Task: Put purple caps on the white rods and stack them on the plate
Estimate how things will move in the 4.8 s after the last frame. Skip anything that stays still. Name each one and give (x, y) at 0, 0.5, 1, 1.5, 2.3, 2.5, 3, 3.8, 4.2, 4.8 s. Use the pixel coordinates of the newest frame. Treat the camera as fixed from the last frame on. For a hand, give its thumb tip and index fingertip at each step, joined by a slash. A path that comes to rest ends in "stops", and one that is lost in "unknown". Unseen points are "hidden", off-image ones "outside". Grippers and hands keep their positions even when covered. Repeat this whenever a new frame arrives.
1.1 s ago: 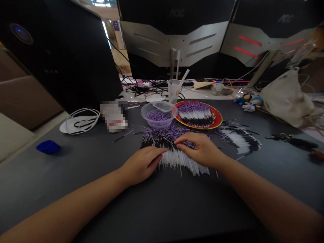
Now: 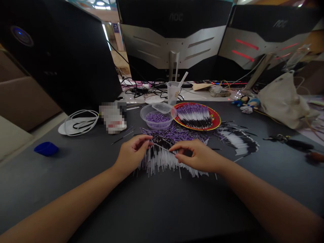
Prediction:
white rod with black tip: (164, 148) (170, 153) (205, 117) (201, 116) hidden hidden hidden hidden hidden hidden
white rod with black tip: hidden hidden hidden hidden hidden (144, 140) (152, 145) (164, 148) stops
purple cap: hidden hidden hidden hidden hidden hidden (186, 133) (178, 142) (183, 140) (178, 142)
left hand: (150, 142)/(152, 137) (159, 156)/(164, 146) (148, 144)/(140, 148) (144, 143)/(140, 148) (146, 136)/(145, 144) (146, 136)/(146, 134) (151, 144)/(151, 141) (156, 154)/(159, 151) stops
right hand: (177, 156)/(169, 152) (170, 157)/(171, 160) (206, 111)/(206, 113) (202, 113)/(201, 116) (189, 138)/(188, 139) (190, 136)/(188, 136) (187, 136)/(183, 132) (180, 140)/(177, 140) (182, 139)/(178, 139) (180, 140)/(176, 141)

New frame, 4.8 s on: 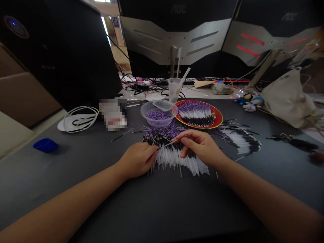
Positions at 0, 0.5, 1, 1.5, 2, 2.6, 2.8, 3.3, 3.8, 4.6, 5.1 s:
white rod with black tip: (165, 146) (166, 149) (165, 152) (158, 138) (159, 143) (159, 143) (160, 142) (160, 143) (162, 143) (163, 162) (156, 164)
purple cap: hidden hidden hidden hidden hidden hidden hidden hidden (175, 136) (168, 176) (156, 181)
purple cap: (179, 140) (177, 145) (175, 146) hidden hidden hidden hidden hidden hidden hidden hidden
left hand: (156, 153)/(158, 150) (158, 156)/(158, 153) (158, 159)/(159, 157) (153, 147)/(157, 143) (155, 150)/(159, 145) (155, 149)/(159, 146) (156, 149)/(159, 146) (156, 149)/(159, 147) (156, 150)/(160, 146) (156, 153)/(163, 146) (154, 152)/(162, 147)
right hand: (181, 138)/(177, 139) (178, 143)/(179, 143) (176, 146)/(175, 147) (185, 137)/(182, 136) (183, 139)/(181, 139) (176, 140)/(175, 138) (174, 139)/(175, 138) (181, 137)/(180, 136) (176, 139)/(174, 139) (181, 134)/(190, 142) (180, 135)/(183, 138)

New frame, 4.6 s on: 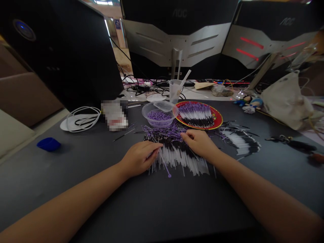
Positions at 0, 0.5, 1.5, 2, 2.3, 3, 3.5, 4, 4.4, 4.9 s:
white rod with black tip: (164, 161) (157, 163) (166, 154) (170, 144) (169, 145) (169, 149) (161, 141) (163, 149) (164, 150) (176, 141)
purple cap: (169, 175) (157, 180) hidden hidden hidden hidden (150, 135) (153, 138) hidden hidden
left hand: (157, 152)/(164, 146) (155, 152)/(163, 147) (163, 158)/(166, 156) (161, 156)/(170, 145) (162, 155)/(167, 145) (163, 156)/(165, 151) (149, 135)/(149, 131) (152, 140)/(155, 137) (154, 142)/(157, 139) (158, 149)/(160, 137)
right hand: (182, 134)/(190, 143) (181, 136)/(183, 138) (167, 158)/(166, 155) (176, 141)/(178, 141) (175, 140)/(176, 140) (172, 148)/(170, 148) (176, 148)/(177, 149) (175, 164)/(168, 154) (171, 162)/(165, 153) (177, 143)/(177, 144)

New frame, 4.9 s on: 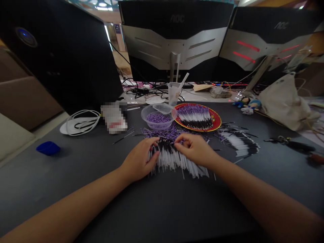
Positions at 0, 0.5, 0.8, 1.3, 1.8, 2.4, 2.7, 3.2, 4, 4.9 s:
white rod with black tip: (175, 144) (202, 117) (203, 117) hidden hidden hidden hidden hidden hidden hidden
white rod with black tip: hidden hidden hidden hidden hidden hidden hidden (147, 143) (149, 145) (153, 150)
left hand: (157, 153)/(158, 140) (149, 145)/(141, 149) (149, 144)/(142, 148) (150, 148)/(142, 149) (147, 147)/(142, 153) (148, 149)/(142, 153) (146, 149)/(142, 153) (148, 144)/(144, 149) (152, 147)/(149, 150) (155, 154)/(158, 148)
right hand: (175, 145)/(175, 147) (202, 112)/(203, 112) (202, 111)/(202, 113) (200, 132)/(199, 132) (193, 140)/(194, 140) (195, 136)/(196, 139) (196, 131)/(198, 133) (193, 130)/(194, 131) (188, 134)/(185, 131) (182, 141)/(180, 139)

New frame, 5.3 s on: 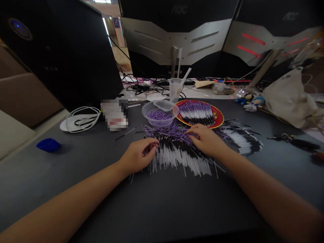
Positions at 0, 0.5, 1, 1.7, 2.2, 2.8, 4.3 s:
white rod with black tip: (153, 146) (153, 146) (153, 146) (163, 151) (163, 151) (165, 152) (167, 148)
purple cap: hidden hidden hidden (171, 150) (172, 149) (169, 151) (183, 140)
left hand: (155, 148)/(159, 143) (155, 149)/(159, 143) (155, 149)/(159, 144) (163, 155)/(166, 151) (160, 153)/(161, 154) (163, 154)/(164, 155) (162, 153)/(161, 153)
right hand: (191, 136)/(186, 134) (186, 140)/(185, 138) (186, 137)/(186, 138) (174, 151)/(173, 150) (176, 148)/(173, 147) (170, 155)/(167, 153) (181, 143)/(181, 142)

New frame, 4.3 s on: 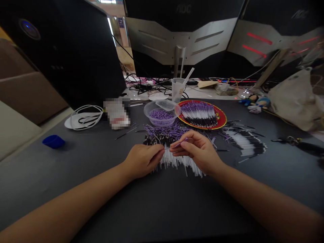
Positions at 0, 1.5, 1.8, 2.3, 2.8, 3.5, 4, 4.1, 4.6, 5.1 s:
white rod with black tip: (168, 147) (167, 148) (167, 150) (168, 150) (167, 152) (159, 139) (161, 140) (162, 142) (167, 147) (167, 148)
purple cap: (184, 140) (179, 148) (180, 146) (179, 144) (173, 151) hidden hidden hidden hidden hidden
left hand: (162, 153)/(162, 152) (162, 155)/(160, 156) (164, 156)/(160, 157) (164, 155)/(162, 154) (163, 157)/(162, 156) (155, 145)/(158, 142) (159, 145)/(160, 145) (159, 147)/(160, 146) (161, 151)/(165, 149) (161, 152)/(165, 150)
right hand: (182, 143)/(182, 142) (179, 150)/(176, 149) (178, 147)/(181, 146) (177, 148)/(177, 147) (176, 152)/(172, 151) (193, 133)/(188, 132) (191, 134)/(189, 134) (190, 135)/(189, 135) (194, 132)/(191, 132) (192, 133)/(188, 133)

